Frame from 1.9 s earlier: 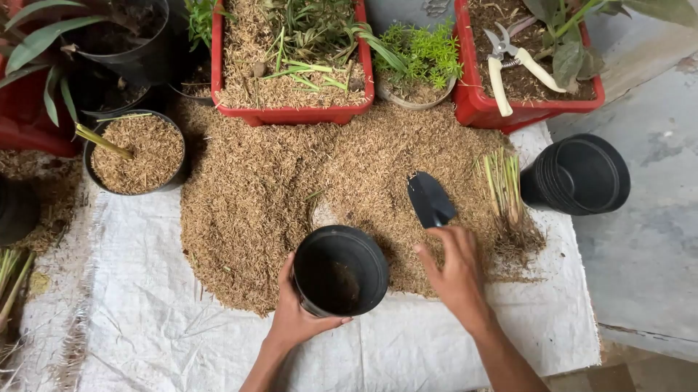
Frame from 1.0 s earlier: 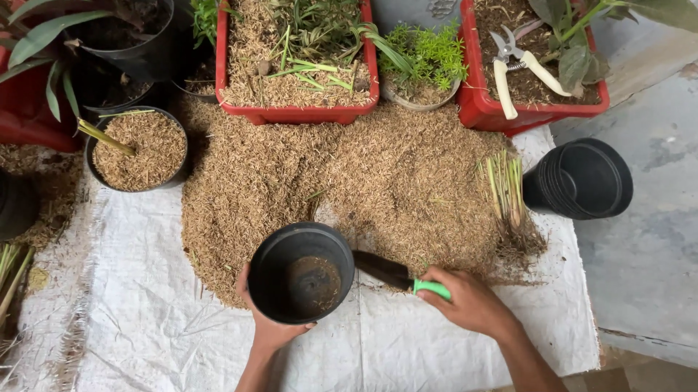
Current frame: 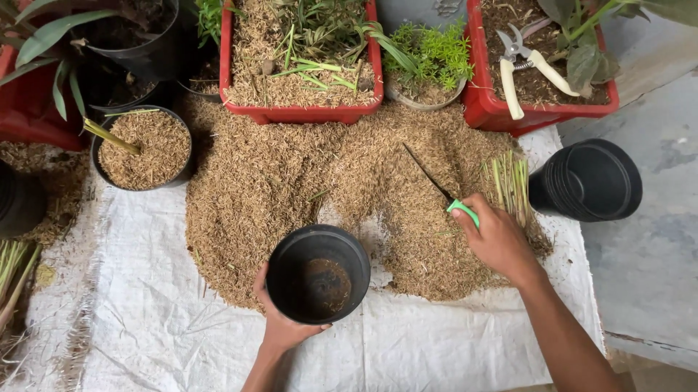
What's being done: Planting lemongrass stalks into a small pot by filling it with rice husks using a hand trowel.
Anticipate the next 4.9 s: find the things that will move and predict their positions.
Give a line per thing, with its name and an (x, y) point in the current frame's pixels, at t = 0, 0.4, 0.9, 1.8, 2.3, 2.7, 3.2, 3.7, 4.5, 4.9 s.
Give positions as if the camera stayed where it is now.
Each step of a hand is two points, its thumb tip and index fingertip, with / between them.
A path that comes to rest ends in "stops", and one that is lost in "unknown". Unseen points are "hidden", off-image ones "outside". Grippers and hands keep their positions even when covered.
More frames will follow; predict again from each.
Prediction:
small black plastic pot: (317, 274) (308, 271) (324, 272) (318, 274) (318, 266) (347, 261) (354, 239) (361, 227) stops
hand trowel with green handle: (443, 193) (421, 310) (424, 240) (378, 220) (399, 256) (408, 224) (433, 214) (414, 214) (424, 270) (414, 236)
left hand: (326, 326)/(264, 263) (321, 322)/(254, 266) (334, 325)/(270, 264) (333, 326)/(263, 277) (339, 310)/(272, 276) (353, 300)/(312, 242) (361, 279)/(309, 225) (372, 282)/(327, 215) (365, 249)/(325, 203) (372, 266)/(327, 220)
right hand: (455, 214)/(462, 212) (443, 322)/(447, 315) (443, 257)/(447, 253) (391, 238)/(393, 233) (413, 270)/(419, 270) (421, 241)/(425, 237) (449, 238)/(454, 231) (439, 242)/(445, 222) (436, 291)/(435, 291) (417, 251)/(416, 248)

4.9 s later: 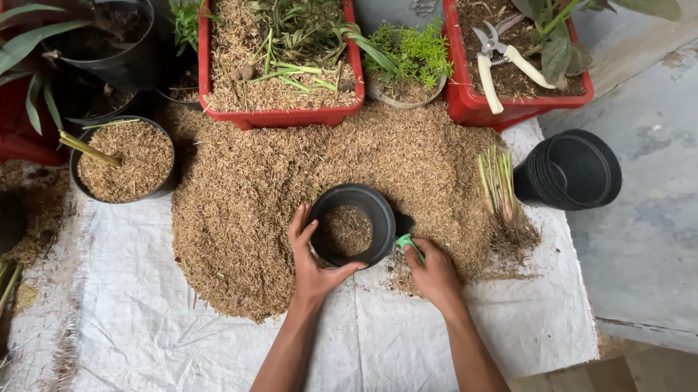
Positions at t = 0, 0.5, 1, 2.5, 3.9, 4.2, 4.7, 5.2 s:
hand trowel with green handle: (404, 233) (422, 223) (430, 220) (423, 213) (428, 196) (423, 193) (472, 183) (471, 190)
left hand: (363, 265)/(315, 221) (336, 246)/(309, 213) (333, 232)/(310, 200) (326, 205)/(336, 183) (326, 196)/(334, 179) (316, 197)/(319, 181) (344, 207)/(327, 185) (360, 270)/(322, 189)
right hand: (407, 247)/(407, 245) (437, 248)/(440, 239) (444, 258)/(450, 237) (440, 250)/(448, 228) (441, 229)/(433, 211) (434, 231)/(438, 205) (471, 215)/(482, 201) (473, 220)/(482, 208)

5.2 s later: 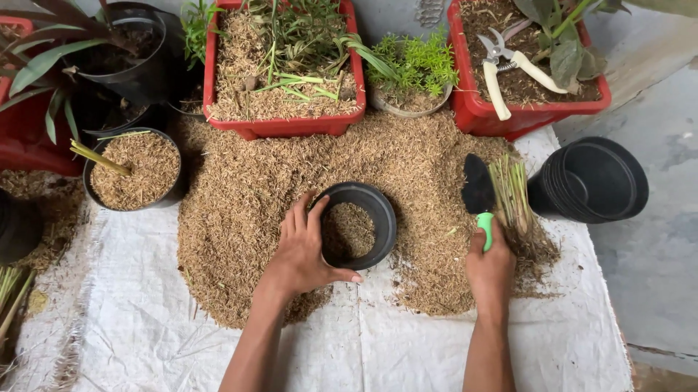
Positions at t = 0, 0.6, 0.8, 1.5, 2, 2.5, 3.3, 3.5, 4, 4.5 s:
hand trowel with green handle: (480, 201) (468, 197) (438, 204) (428, 177) (398, 186) (374, 200) (370, 207) (379, 204) (379, 214) (356, 213)
right hand: (482, 233)/(493, 221) (474, 229)/(465, 217) (447, 241)/(442, 224) (401, 217)/(399, 196) (377, 209)/(381, 192) (376, 203)/(366, 196) (373, 211)/(373, 213) (384, 203)/(377, 200) (387, 230)/(388, 236) (359, 216)/(355, 219)

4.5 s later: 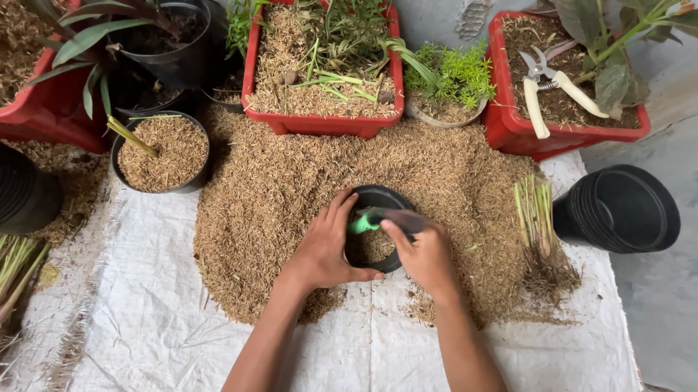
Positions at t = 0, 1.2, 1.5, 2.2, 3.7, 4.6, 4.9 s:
hand trowel with green handle: (383, 219) (409, 218) (403, 224) (383, 220) (385, 233) (393, 225) (401, 215)
right hand: (386, 222)/(381, 225) (415, 220)/(412, 217) (411, 233)/(407, 235) (389, 227)/(378, 223) (391, 232)/(377, 228) (399, 225)/(384, 219) (409, 216)/(394, 210)

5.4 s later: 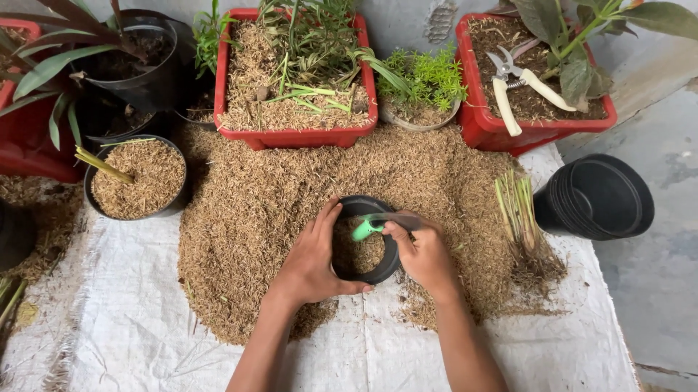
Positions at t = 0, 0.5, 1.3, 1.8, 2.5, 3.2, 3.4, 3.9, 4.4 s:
hand trowel with green handle: (384, 222) (372, 231) (370, 235) (405, 214) (484, 207) (437, 198) (441, 208) stops
right hand: (389, 223)/(382, 232) (378, 227)/(368, 230) (375, 232)/(364, 232) (406, 218)/(399, 224) (483, 200)/(482, 207) (428, 206)/(442, 187) (488, 207)/(488, 198) (506, 239)/(507, 233) (499, 235)/(502, 230)

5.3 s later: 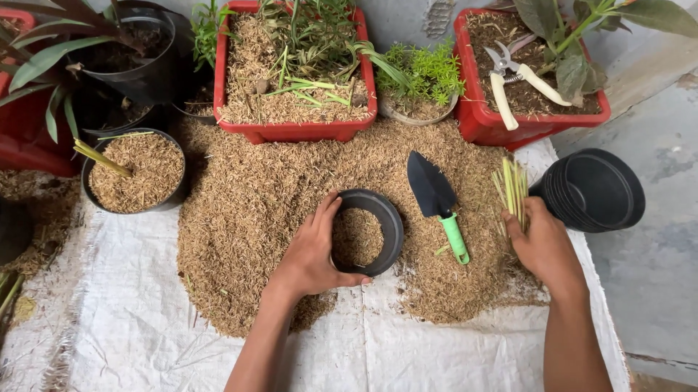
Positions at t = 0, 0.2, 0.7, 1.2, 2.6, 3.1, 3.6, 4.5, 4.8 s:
hand trowel with green handle: (440, 204) (440, 204) (440, 204) (440, 204) (437, 200) (462, 194) (486, 251) (457, 216) (439, 230)
rooted lemongrass stalk cluster: (513, 201) (525, 195) (401, 205) (366, 210) (362, 214) stops
left hand: (370, 286)/(336, 198) (371, 287)/(337, 197) (369, 285)/(340, 199) (367, 285)/(338, 201) (364, 221)/(362, 217) (364, 222)/(362, 218) (359, 221)/(361, 215) (360, 220)/(357, 216) (357, 219)/(358, 210)
right hand: (507, 216)/(516, 207) (511, 209)/(507, 189) (390, 222)/(383, 214) (365, 226)/(354, 219) (437, 219)/(447, 205) (468, 226)/(477, 210) (502, 269)/(502, 260) (463, 239)/(466, 234) (449, 259)/(452, 235)

